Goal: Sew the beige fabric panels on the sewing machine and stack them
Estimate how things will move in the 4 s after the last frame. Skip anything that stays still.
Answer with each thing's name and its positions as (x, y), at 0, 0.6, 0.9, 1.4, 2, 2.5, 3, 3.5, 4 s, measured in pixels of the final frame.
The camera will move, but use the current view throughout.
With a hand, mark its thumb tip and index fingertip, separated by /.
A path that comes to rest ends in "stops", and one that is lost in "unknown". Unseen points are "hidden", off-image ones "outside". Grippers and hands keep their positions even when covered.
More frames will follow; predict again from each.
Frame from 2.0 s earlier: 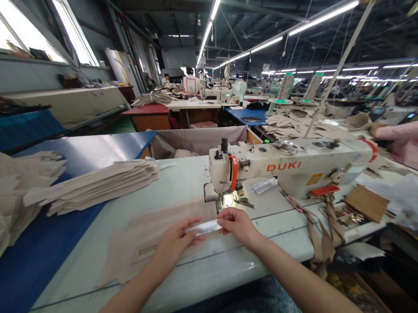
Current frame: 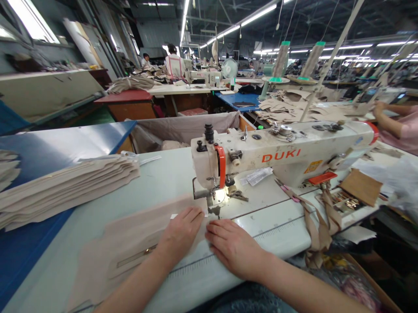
beige fabric panel with zipper: (144, 249) (145, 249) (144, 250) (158, 236) (160, 228) (160, 226) (149, 240) (138, 290) outside
white satin label: (188, 216) (189, 217) (189, 217) (197, 205) (197, 199) (197, 198) (192, 207) (188, 251) (58, 145)
left hand: (195, 221)/(205, 219) (197, 221)/(205, 218) (200, 228)/(206, 215) (211, 216)/(214, 205) (210, 211)/(216, 201) (210, 209)/(214, 199) (202, 222)/(208, 206) outside/(164, 278) (15, 172)/(36, 156)
right hand: (209, 249)/(203, 240) (209, 223)/(208, 220) (211, 221)/(209, 220) (218, 209)/(218, 210) (217, 203)/(218, 207) (218, 205)/(219, 207) (220, 207)/(219, 210) (220, 214)/(216, 215) (221, 214)/(215, 215)

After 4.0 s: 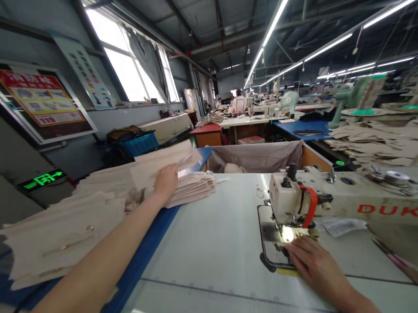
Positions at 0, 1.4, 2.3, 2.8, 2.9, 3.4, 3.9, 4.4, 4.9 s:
beige fabric panel with zipper: (165, 163) (180, 179) stops
beige fabric panel with zipper: (65, 239) (54, 247) (117, 258) (216, 268) (217, 265) (226, 249) (222, 250) stops
white satin label: hidden hidden hidden hidden hidden hidden (341, 218) (276, 258) (261, 248)
beige fabric panel with zipper: hidden hidden (69, 306) (150, 224) stops
left hand: (173, 175)/(179, 167) (98, 251)/(102, 248) (162, 239)/(169, 230) (249, 294)/(257, 285) (250, 284)/(256, 272) (259, 251)/(257, 230) (257, 248)/(255, 228) (285, 261)/(284, 253) (255, 248)/(256, 241)
right hand: (292, 251)/(283, 250) (292, 263)/(287, 251) (291, 253)/(285, 250) (302, 251)/(294, 250) (319, 245)/(310, 243) (338, 224)/(339, 223) (344, 222)/(341, 226) (290, 264)/(291, 269) (271, 247)/(274, 247)

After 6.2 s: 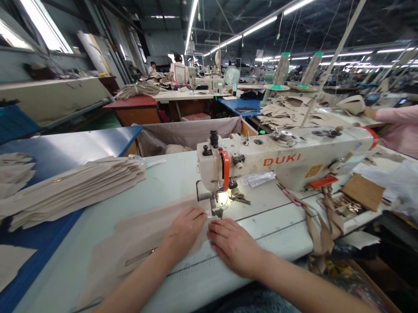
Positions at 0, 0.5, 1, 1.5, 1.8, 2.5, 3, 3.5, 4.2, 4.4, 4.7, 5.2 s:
beige fabric panel with zipper: (150, 246) (149, 245) (150, 245) (153, 244) (160, 235) (162, 233) (161, 233) (158, 253) (164, 232) (163, 229) stops
white satin label: (200, 217) (200, 215) (198, 216) (194, 215) (198, 206) (200, 207) (200, 208) (199, 223) (200, 207) (200, 204) stops
left hand: (201, 219)/(207, 222) (200, 219)/(206, 222) (200, 220)/(207, 220) (205, 224)/(213, 212) (210, 216)/(215, 206) (212, 217)/(216, 206) (212, 219)/(218, 209) (213, 236)/(220, 221) (214, 216)/(219, 207) (213, 214)/(219, 205) stops
right hand: (212, 246)/(205, 238) (211, 246)/(205, 238) (213, 226)/(211, 224) (215, 220)/(214, 220) (218, 210)/(217, 212) (219, 208)/(219, 210) (219, 210)/(219, 213) (221, 213)/(218, 213) (221, 210)/(221, 213) (221, 208)/(223, 212) (220, 205)/(223, 211) (220, 209)/(221, 211)

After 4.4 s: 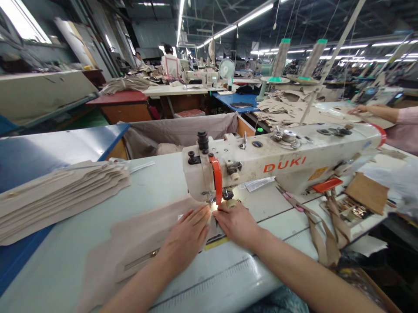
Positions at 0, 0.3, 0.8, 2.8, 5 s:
beige fabric panel with zipper: (148, 249) (147, 246) (149, 245) hidden (39, 186)
beige fabric panel with zipper: outside outside outside outside (127, 274)
right hand: (216, 217)/(218, 221) (215, 214)/(218, 219) (215, 218)/(216, 219) (216, 232)/(211, 230) (253, 195)/(250, 197)

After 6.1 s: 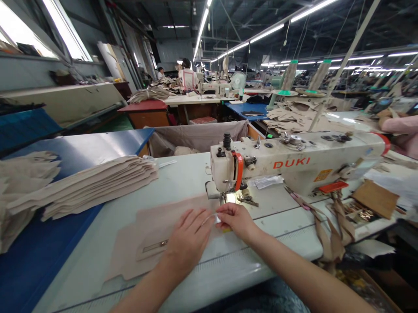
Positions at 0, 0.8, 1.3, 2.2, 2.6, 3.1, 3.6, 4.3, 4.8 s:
beige fabric panel with zipper: (160, 241) (164, 237) (163, 236) (172, 231) (175, 227) (176, 225) (176, 223) (159, 250) (130, 291)
white satin label: (213, 218) (203, 213) (203, 213) (207, 207) (210, 204) (209, 202) (209, 201) (202, 215) (182, 264)
left hand: (207, 227)/(215, 218) (212, 215)/(218, 217) (211, 218)/(220, 217) (218, 217)/(224, 207) (221, 215)/(226, 205) (221, 212)/(227, 204) (221, 213)/(226, 204) (207, 233)/(214, 214) (121, 310)/(152, 279)
right hand: (212, 214)/(215, 214) (220, 244)/(214, 238) (220, 243)/(215, 238) (226, 210)/(227, 213) (229, 207)/(229, 211) (228, 205)/(229, 210) (229, 209)/(229, 211) (229, 212)/(228, 215) (230, 217)/(225, 218)

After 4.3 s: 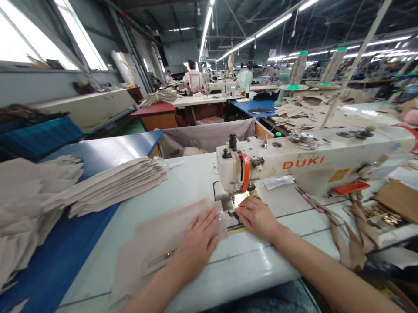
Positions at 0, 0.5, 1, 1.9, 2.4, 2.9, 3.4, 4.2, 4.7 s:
beige fabric panel with zipper: (170, 250) (144, 288) (97, 176) (109, 175) stops
white satin label: (210, 217) (192, 264) hidden hidden hidden hidden hidden hidden hidden
beige fabric panel with zipper: hidden outside outside outside outside (150, 257) (170, 241) stops
white satin label: hidden hidden hidden hidden hidden hidden hidden (275, 180) (218, 234)
left hand: (215, 234)/(222, 216) (136, 306)/(164, 278) (112, 176)/(122, 168) outside outside (191, 259)/(204, 247) (206, 230)/(207, 211) (209, 225)/(207, 208) (228, 235)/(226, 226)
right hand: (237, 213)/(236, 216) (238, 218)/(233, 219) (238, 220)/(233, 219) (239, 227)/(236, 220) (238, 225)/(235, 219) (249, 221)/(248, 226) (278, 189)/(273, 188) (280, 182)/(277, 183) (228, 235)/(226, 238)

